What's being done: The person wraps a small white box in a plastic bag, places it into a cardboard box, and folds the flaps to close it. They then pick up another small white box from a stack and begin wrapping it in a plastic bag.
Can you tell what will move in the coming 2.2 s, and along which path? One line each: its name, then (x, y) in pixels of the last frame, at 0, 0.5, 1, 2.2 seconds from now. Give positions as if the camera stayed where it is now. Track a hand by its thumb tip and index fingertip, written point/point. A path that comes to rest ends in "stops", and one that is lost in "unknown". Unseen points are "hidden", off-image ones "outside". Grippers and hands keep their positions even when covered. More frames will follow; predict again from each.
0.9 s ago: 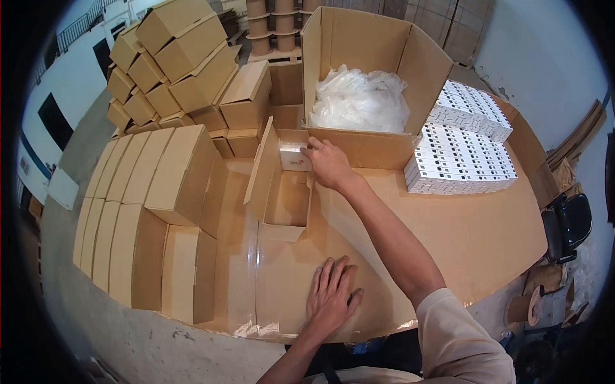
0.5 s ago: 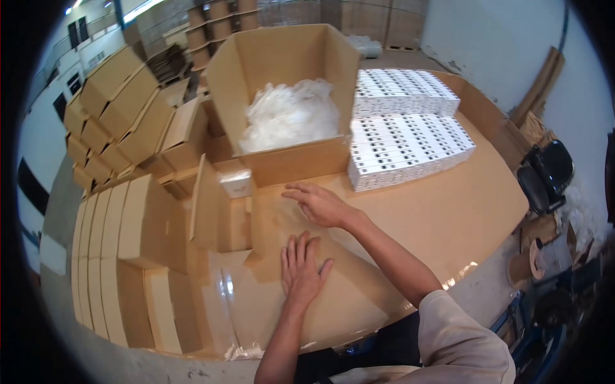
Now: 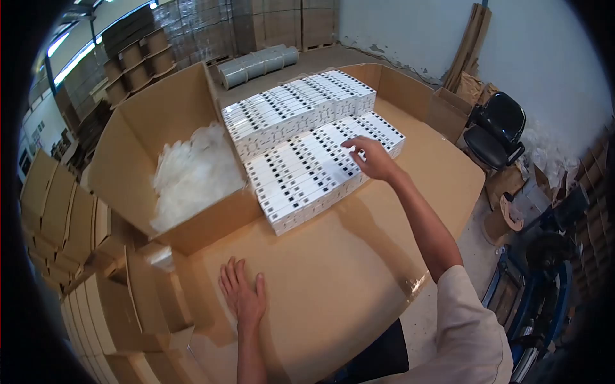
small white box with black print: (255, 143) (255, 143) (250, 140) (269, 200)
left hand: (260, 278)/(241, 262) (256, 262)/(239, 248) (255, 261)/(239, 247) (251, 272)/(239, 261)
right hand: (353, 155)/(342, 149) (278, 143)/(263, 130) (261, 150)/(247, 135) (280, 196)/(273, 184)

